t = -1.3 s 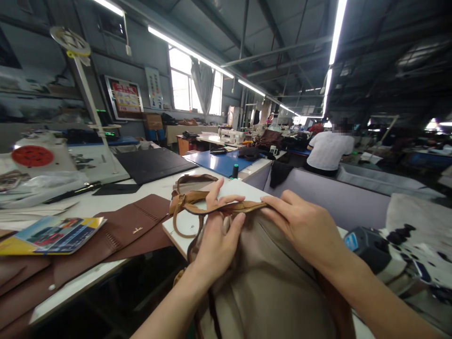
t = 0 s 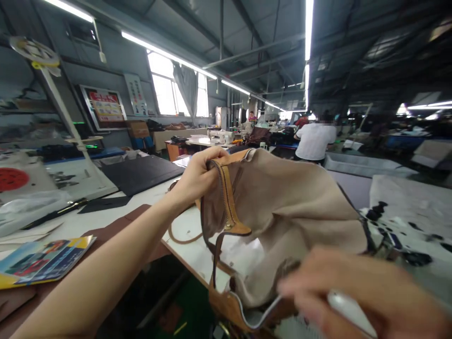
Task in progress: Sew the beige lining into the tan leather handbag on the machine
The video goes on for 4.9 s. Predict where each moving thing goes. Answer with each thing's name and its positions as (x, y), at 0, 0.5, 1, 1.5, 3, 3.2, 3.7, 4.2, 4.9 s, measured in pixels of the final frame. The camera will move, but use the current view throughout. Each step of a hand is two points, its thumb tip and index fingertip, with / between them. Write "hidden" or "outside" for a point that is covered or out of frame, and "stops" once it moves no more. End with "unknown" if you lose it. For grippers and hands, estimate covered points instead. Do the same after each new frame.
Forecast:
tan leather handbag with loose beige lining: (272, 235) (305, 312) outside (182, 319) (281, 322) (277, 323) (267, 329) (224, 270) (272, 291)
left hand: (227, 166)/(227, 170) (261, 195)/(270, 181) (245, 192)/(233, 210) (287, 112)/(270, 116) (287, 264)/(311, 272) (286, 268)/(308, 260) (290, 263)/(285, 260) (275, 171)/(254, 157) (324, 268)/(318, 261)
right hand: (293, 294)/(282, 301) (308, 197)/(305, 194) (323, 256)/(311, 248) (275, 256)/(297, 307) outside outside outside (254, 248)/(268, 285) (327, 328)/outside

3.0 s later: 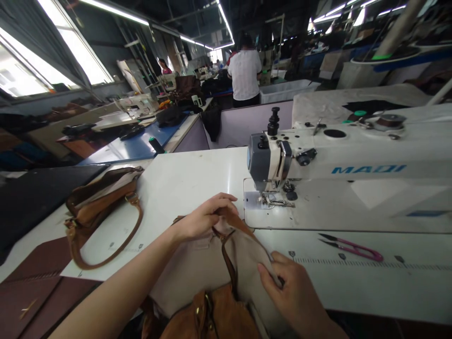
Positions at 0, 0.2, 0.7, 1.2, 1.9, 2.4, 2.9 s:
tan leather handbag with loose beige lining: (208, 287) (210, 286) (187, 313) hidden (211, 251) (220, 259) (223, 257)
left hand: (211, 224)/(235, 216) (218, 223)/(236, 204) (207, 224)/(206, 222) outside (258, 198)/(254, 194) stops
right hand: (262, 264)/(275, 292) (262, 266)/(276, 294) (237, 291)/(258, 319) (0, 314)/(90, 337) (258, 251)/(274, 266) (278, 234)/(266, 222) (278, 237)/(262, 234)

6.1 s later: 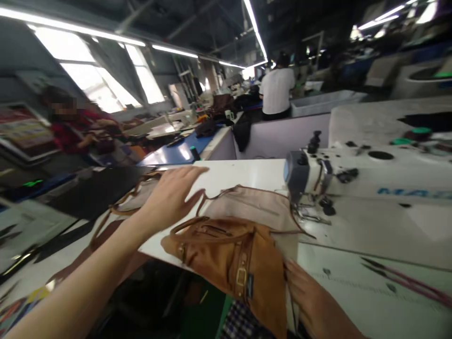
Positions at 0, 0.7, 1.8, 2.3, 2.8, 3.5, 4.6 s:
tan leather handbag with loose beige lining: (237, 240) (240, 247) (242, 247) (234, 242) (238, 252) (245, 255) (249, 243)
left hand: (211, 190)/(215, 175) (256, 251)/(252, 249) (274, 271)/(276, 258) (275, 319)/(282, 318) outside (297, 244)/(316, 242) (299, 257)/(304, 247)
right hand: (284, 295)/(271, 277) (305, 291)/(285, 276) (304, 286)/(287, 267) (320, 294)/(294, 277) (302, 301)/(288, 289) (317, 329)/(292, 307) (316, 296)/(302, 285)

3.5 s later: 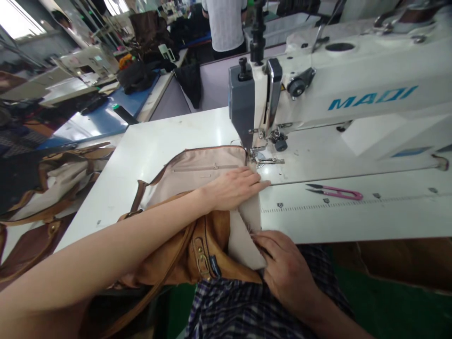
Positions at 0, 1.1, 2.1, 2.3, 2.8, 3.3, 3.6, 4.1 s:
tan leather handbag with loose beige lining: (198, 221) (204, 206) (184, 197) (197, 216) (194, 216) (198, 216) (200, 214) (200, 199)
left hand: (251, 192)/(268, 184) (252, 204)/(258, 192) unknown
right hand: (269, 258)/(249, 249) (270, 229)/(258, 225) (258, 191)/(243, 186) (261, 215)/(245, 206) (255, 236)/(238, 232) (267, 239)/(242, 237) (275, 232)/(248, 235) (263, 200)/(247, 204)

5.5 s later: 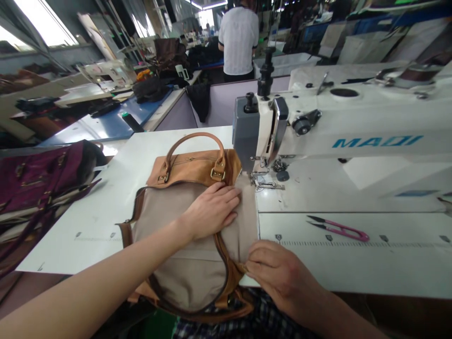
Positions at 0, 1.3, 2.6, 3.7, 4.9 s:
tan leather handbag with loose beige lining: (191, 226) (192, 211) (192, 216) (195, 191) (201, 163)
left hand: (238, 213)/(238, 204) (247, 295)/(255, 243) (236, 289)/(262, 258) (233, 233)/(248, 225) (224, 181)/(234, 168)
right hand: (254, 268)/(249, 284) (271, 243)/(251, 246) (270, 261)/(256, 261) (266, 240)/(247, 232) (264, 209)/(252, 196)

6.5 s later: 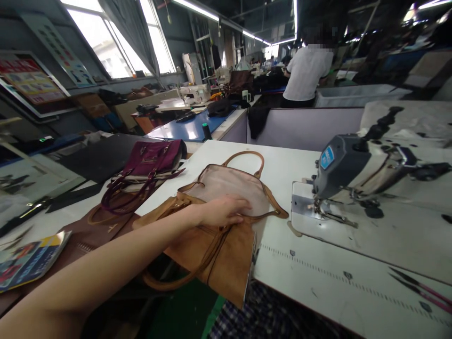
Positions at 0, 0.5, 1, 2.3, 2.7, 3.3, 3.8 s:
tan leather handbag with loose beige lining: (215, 226) (215, 228) (213, 232) (238, 247) (239, 249) (249, 223) (252, 229)
left hand: (242, 220)/(251, 211) (259, 241)/(256, 228) (251, 206)/(244, 208) (291, 213)/(282, 200) (292, 212)/(285, 207) (309, 201)/(307, 193) (309, 203)/(308, 195)

